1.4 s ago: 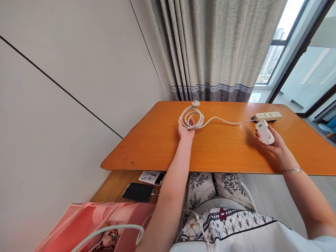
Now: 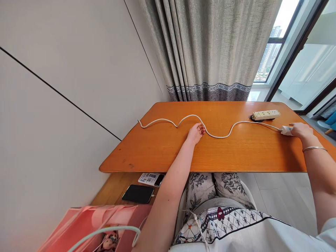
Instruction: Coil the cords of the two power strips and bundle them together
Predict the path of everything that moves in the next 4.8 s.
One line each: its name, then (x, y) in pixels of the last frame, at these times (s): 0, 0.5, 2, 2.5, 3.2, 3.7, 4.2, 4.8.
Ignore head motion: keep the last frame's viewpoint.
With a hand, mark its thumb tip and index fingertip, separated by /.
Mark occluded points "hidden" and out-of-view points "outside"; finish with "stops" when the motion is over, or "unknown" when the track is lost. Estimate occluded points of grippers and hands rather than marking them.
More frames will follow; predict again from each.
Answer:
white power strip with blue sockets and white cord: (289, 130) (293, 130) (293, 130) (293, 130) (293, 130) (293, 130) (291, 126) (264, 127)
cream power strip with black cord: (267, 115) (267, 115) (283, 134) (296, 136) (304, 140) (304, 140) (306, 141) (274, 145)
left hand: (201, 124)/(201, 124) (203, 125)/(204, 124) (182, 120)/(182, 116) (169, 121)/(171, 119) (179, 116)/(181, 118) (180, 118)/(179, 116) (183, 115)/(183, 114) (206, 122)/(202, 116)
right hand: (291, 128)/(287, 124) (260, 117)/(257, 111) (285, 137)/(281, 128) (301, 142)/(293, 135) (256, 137)/(255, 127) (221, 141)/(218, 135) (240, 101)/(247, 108) (254, 56)/(258, 79)

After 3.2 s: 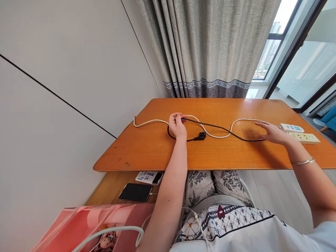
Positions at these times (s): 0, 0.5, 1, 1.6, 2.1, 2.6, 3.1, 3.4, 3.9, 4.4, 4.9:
white power strip with blue sockets and white cord: (292, 128) (292, 128) (291, 124) (263, 125) (241, 129) (233, 133) (222, 131) (233, 128) (230, 128) (223, 126) (224, 126)
cream power strip with black cord: (304, 138) (304, 138) (306, 139) (274, 143) (247, 141) (230, 141) (210, 151) (224, 150) (219, 145) (212, 139) (218, 147)
left hand: (178, 113)/(180, 116) (179, 115)/(178, 113) (182, 112)/(182, 111) (206, 120)/(201, 114) (226, 136)/(234, 127) (220, 132)/(216, 132) (203, 114)/(202, 120) (221, 114)/(220, 120) (212, 112)/(213, 117) (201, 109)/(201, 113) (211, 112)/(212, 116)
right hand: (256, 135)/(254, 125) (221, 139)/(218, 132) (241, 98)/(248, 105) (258, 49)/(261, 75) (221, 20)/(225, 59) (282, 24)/(276, 38) (250, 103)/(254, 102) (252, 116)/(254, 113) (252, 123)/(251, 123) (246, 128)/(241, 125) (219, 141)/(220, 142)

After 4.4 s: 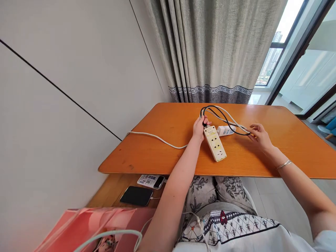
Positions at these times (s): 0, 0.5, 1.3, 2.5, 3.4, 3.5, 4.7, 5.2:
white power strip with blue sockets and white cord: (225, 130) (227, 131) (223, 135) (227, 133) (226, 134) (225, 134) (232, 135) (233, 136)
cream power strip with black cord: (215, 143) (220, 152) (219, 156) (220, 157) (219, 158) (218, 157) (215, 152) (217, 152)
left hand: (205, 113)/(205, 117) (214, 116)/(215, 121) (216, 128)/(219, 125) (216, 131)/(216, 131) (218, 130)/(216, 131) (217, 130)/(216, 129) (221, 127)/(220, 130) (220, 128)/(219, 129)
right hand: (249, 133)/(244, 131) (223, 146)/(223, 147) (210, 102)/(214, 107) (224, 115)/(222, 114) (222, 127)/(220, 120) (222, 127)/(220, 120) (218, 124)/(221, 126) (219, 125)/(222, 128)

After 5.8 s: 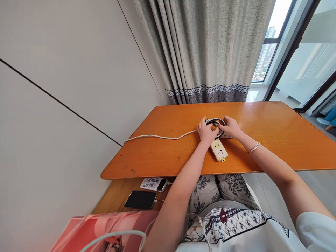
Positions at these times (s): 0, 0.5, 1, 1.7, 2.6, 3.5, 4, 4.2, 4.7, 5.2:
white power strip with blue sockets and white cord: (229, 134) hidden hidden (238, 132) (231, 135) (237, 130) (232, 126) (227, 132) hidden hidden
cream power strip with black cord: (218, 148) (218, 149) (222, 149) (227, 146) (231, 151) (229, 133) (238, 128) (233, 137) (228, 142) (225, 141)
left hand: (217, 127)/(216, 127) (216, 128)/(216, 129) (217, 125)/(218, 127) (214, 121)/(218, 123) (217, 132)/(218, 116) (212, 131)/(211, 122) (151, 121)/(154, 127) (138, 101)/(147, 107) (210, 99)/(211, 88) (195, 104)/(200, 94)
right hand: (219, 126)/(221, 124) (220, 127)/(220, 120) (221, 124)/(220, 118) (219, 132)/(216, 128) (219, 119)/(220, 128) (253, 88)/(248, 99) (252, 94)/(252, 107) (228, 111)/(228, 118) (226, 112)/(219, 108) (222, 104)/(219, 109)

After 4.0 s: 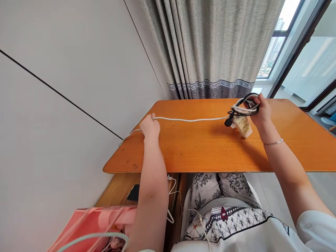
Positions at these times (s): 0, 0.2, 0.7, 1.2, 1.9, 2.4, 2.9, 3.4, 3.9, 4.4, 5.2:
white power strip with blue sockets and white cord: (237, 124) (232, 130) hidden hidden (233, 133) (226, 134) (217, 140) (214, 135) (188, 130) (162, 124) (161, 127)
cream power strip with black cord: (243, 126) (238, 135) (233, 141) (232, 140) (242, 130) (237, 131) (230, 134) (225, 131) (198, 127) (169, 124) (168, 127)
left hand: (152, 116)/(155, 122) (139, 95)/(149, 101) (215, 94)/(217, 83) (200, 99)/(205, 89) (206, 117)/(201, 99) (218, 135)/(229, 126) (205, 128)/(229, 130) (221, 134)/(219, 131) (196, 127)/(196, 125) (169, 124)/(163, 119) (174, 122)/(158, 109)
right hand: (261, 90)/(258, 104) (234, 108)/(234, 115) (234, 109)/(225, 104) (230, 100)/(225, 105) (244, 83)/(248, 87) (246, 72)/(238, 81) (245, 82)/(240, 88) (241, 95)/(240, 101) (219, 114)/(218, 115) (218, 124)/(219, 125) (217, 128)/(218, 128)

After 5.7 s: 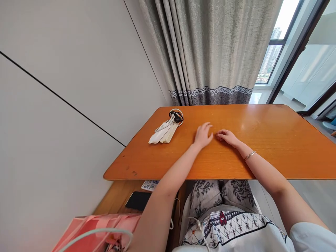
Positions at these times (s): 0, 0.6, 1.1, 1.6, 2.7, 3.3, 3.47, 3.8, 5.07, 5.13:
white power strip with blue sockets and white cord: (159, 134) (159, 134) (159, 134) (159, 134) (159, 134) (159, 134) (161, 132) (182, 129) (186, 139) (186, 139)
cream power strip with black cord: (169, 133) (169, 133) (169, 133) (169, 133) (169, 133) (169, 133) (171, 134) (190, 134) (194, 130) (195, 130)
left hand: (211, 133)/(212, 126) (214, 138)/(217, 133) (214, 138)/(216, 134) (214, 138)/(216, 135) (201, 127)/(197, 120) (194, 120)/(190, 116) (200, 121)/(197, 117) (224, 132)/(222, 124) (213, 131)/(215, 127) (213, 132)/(216, 127)
right hand: (216, 135)/(216, 135) (215, 139)/(214, 138) (215, 139)/(214, 139) (215, 139)/(214, 139) (214, 140)/(213, 139) (214, 140)/(213, 139) (214, 140)/(212, 138) (216, 136)/(218, 125) (226, 123)/(222, 120) (226, 123)/(219, 122)

